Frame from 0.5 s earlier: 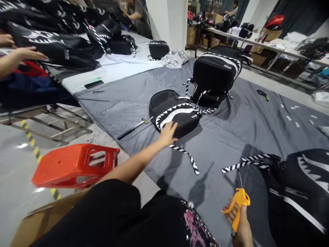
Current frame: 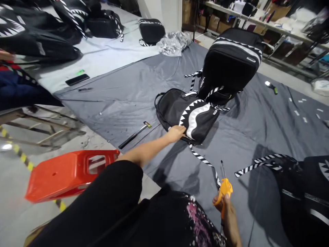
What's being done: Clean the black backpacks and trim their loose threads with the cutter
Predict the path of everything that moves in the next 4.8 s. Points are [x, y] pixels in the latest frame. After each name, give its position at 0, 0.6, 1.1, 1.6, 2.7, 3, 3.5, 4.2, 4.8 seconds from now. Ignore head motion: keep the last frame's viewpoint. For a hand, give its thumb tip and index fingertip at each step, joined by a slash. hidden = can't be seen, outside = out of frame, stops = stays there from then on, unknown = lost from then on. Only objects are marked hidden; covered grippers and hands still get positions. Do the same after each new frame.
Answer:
orange long-tipped cleaning tool: [225, 190] [244, 223] outside hidden [257, 190] [261, 206] [287, 239] [302, 246] outside
black shark-mouth backpack: [188, 117] [208, 134] [231, 179] [232, 177] [233, 176] [235, 178] [239, 184] [240, 185] [239, 182]
left hand: [185, 136]/[187, 130] [202, 152]/[201, 152] [212, 141]/[208, 136] [217, 171]/[219, 158] [211, 158]/[215, 163] [220, 175]/[219, 162] [231, 225]/[237, 202] [225, 186]/[226, 193] [230, 194]/[231, 192]
right hand: [225, 194]/[217, 194] [247, 230]/[234, 221] outside unknown

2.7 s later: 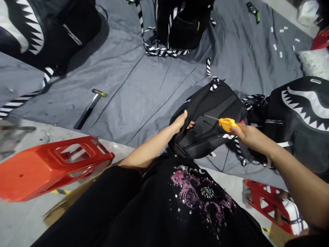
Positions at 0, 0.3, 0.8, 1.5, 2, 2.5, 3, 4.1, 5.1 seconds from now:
orange long-tipped cleaning tool: [228, 124] [231, 135] [248, 151] [257, 152] [241, 161] [227, 178] [207, 170] [213, 158] [211, 176]
black shark-mouth backpack: [208, 120] [210, 121] [213, 124] [215, 126] [213, 124] [214, 126] [216, 123] [219, 121] [214, 120]
left hand: [187, 110]/[192, 115] [198, 124]/[196, 112] [210, 156]/[214, 140] [203, 132]/[205, 137] [207, 136]/[209, 135] [200, 133]/[200, 127] [188, 124]/[193, 131] [191, 117]/[200, 123] [191, 116]/[198, 124]
right hand: [231, 128]/[232, 134] [238, 135]/[239, 137] [250, 151]/[251, 156] [260, 156]/[257, 159] [245, 163]/[243, 168] [225, 183]/[224, 186] [205, 176]/[206, 179] [210, 161]/[211, 164] [208, 180]/[205, 181]

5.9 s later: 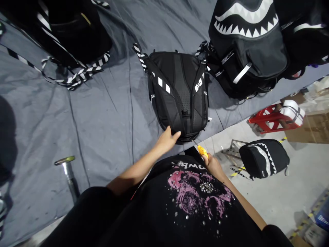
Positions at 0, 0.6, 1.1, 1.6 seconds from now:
orange long-tipped cleaning tool: [203, 152] [215, 147] [221, 132] [216, 131]
black shark-mouth backpack: [178, 95] [181, 93] [191, 79] [181, 98]
left hand: [181, 132]/[175, 123] [190, 129]/[194, 114] [190, 116]/[179, 105] [183, 133]/[186, 119]
right hand: [202, 155]/[203, 158] [217, 151]/[215, 154] [223, 138]/[219, 140] [217, 135]/[216, 138]

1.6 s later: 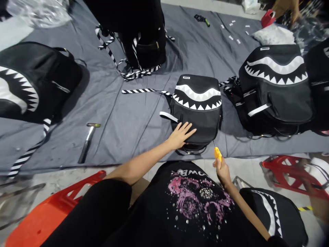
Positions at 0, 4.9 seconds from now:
orange long-tipped cleaning tool: [218, 154] [215, 140]
black shark-mouth backpack: [196, 112] [174, 105]
left hand: [186, 142]/[193, 131] [186, 112]/[183, 118]
right hand: [217, 159]/[215, 162] [210, 141]/[216, 144]

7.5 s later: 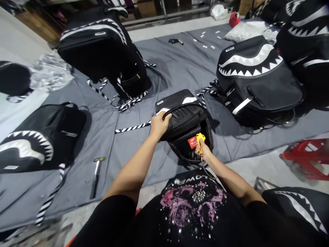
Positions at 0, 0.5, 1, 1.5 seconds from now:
orange long-tipped cleaning tool: [200, 140] [190, 138] [194, 122] [194, 121]
black shark-mouth backpack: [184, 125] [182, 121] [179, 119] [179, 118]
left hand: [170, 115]/[169, 116] [168, 116]/[167, 114] [197, 152]/[194, 144] [196, 148]/[195, 148]
right hand: [198, 136]/[197, 144] [189, 139]/[192, 143] [192, 125]/[203, 125] [191, 123]/[202, 121]

